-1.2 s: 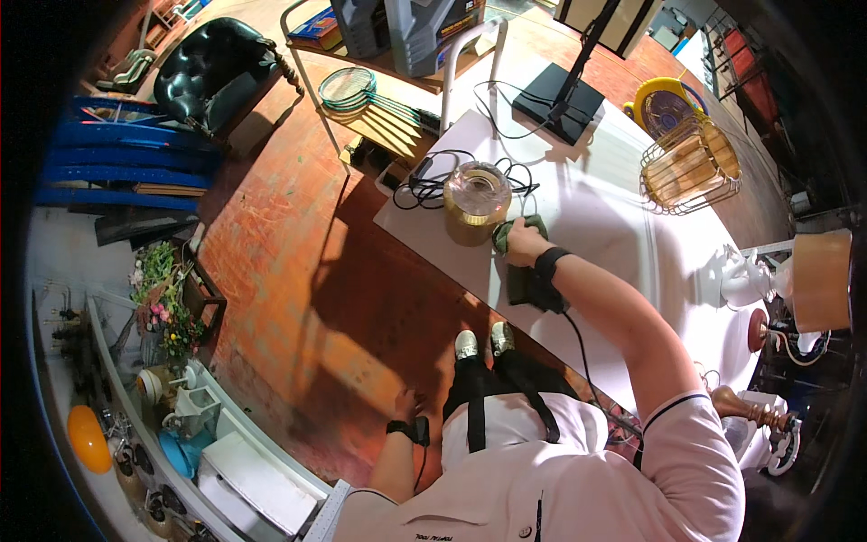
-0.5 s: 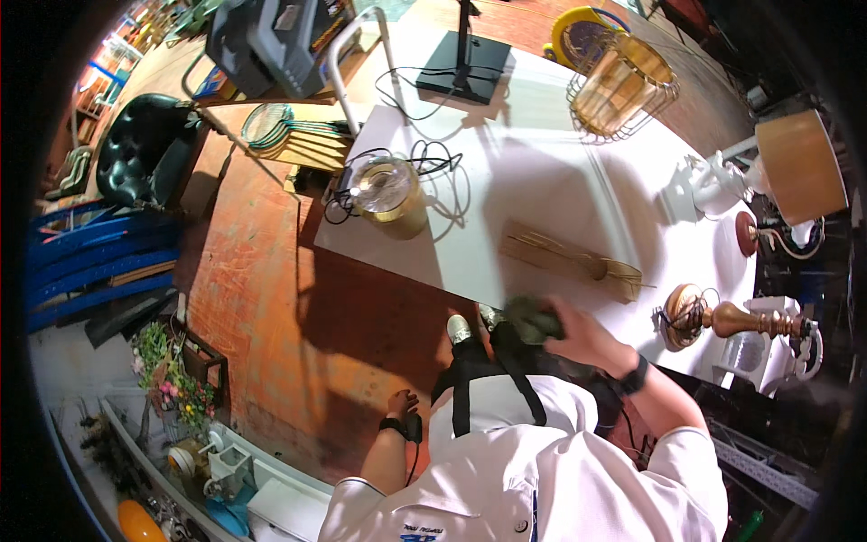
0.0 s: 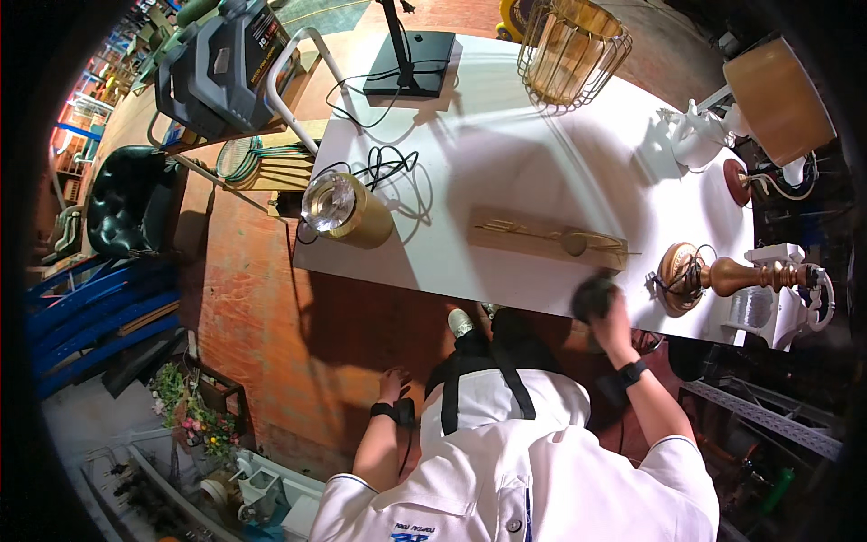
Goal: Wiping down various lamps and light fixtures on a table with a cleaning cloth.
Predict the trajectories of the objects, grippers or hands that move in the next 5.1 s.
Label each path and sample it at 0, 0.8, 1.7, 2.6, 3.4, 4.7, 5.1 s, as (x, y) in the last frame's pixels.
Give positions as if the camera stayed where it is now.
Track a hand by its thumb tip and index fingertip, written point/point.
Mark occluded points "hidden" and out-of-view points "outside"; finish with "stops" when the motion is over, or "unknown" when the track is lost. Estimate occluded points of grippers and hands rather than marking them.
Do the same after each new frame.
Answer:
green cleaning cloth: (593, 297) (553, 310) (581, 313) (591, 300) (670, 315) (394, 301) (403, 296)
left hand: (397, 369)/(402, 367) (401, 411)/(405, 409) (447, 277)/(445, 257) (498, 258)/(485, 228) (481, 253)/(475, 229) (407, 324)/(377, 313) (414, 317)/(385, 303)
right hand: (593, 312)/(611, 286) (572, 310)/(565, 276) (605, 303)/(624, 271) (618, 300)/(630, 260) (685, 321)/(693, 283) (581, 67)/(616, 45) (601, 76)/(631, 61)

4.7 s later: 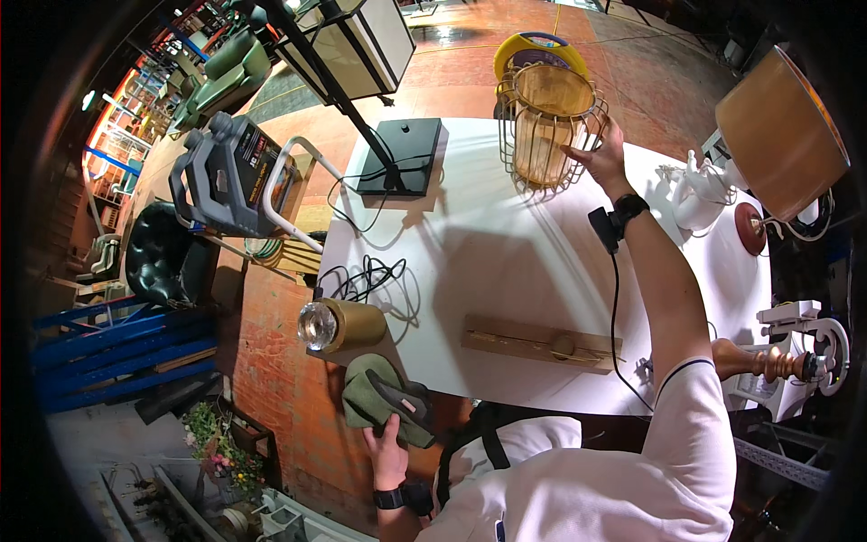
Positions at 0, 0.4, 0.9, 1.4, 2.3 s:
green cleaning cloth: (383, 397) (390, 394) (395, 386) (388, 387) (406, 368)
gold wire cage lamp: (549, 125) (570, 133) stops
left hand: (391, 418)/(371, 404) (397, 413)/(377, 397) (401, 406)/(383, 388) (395, 404)/(379, 387) (413, 384)/(395, 364)
right hand: (561, 149)/(599, 113) (584, 155)/(618, 127) (575, 152)/(613, 134) (580, 158)/(606, 130) (612, 358)/(613, 350)

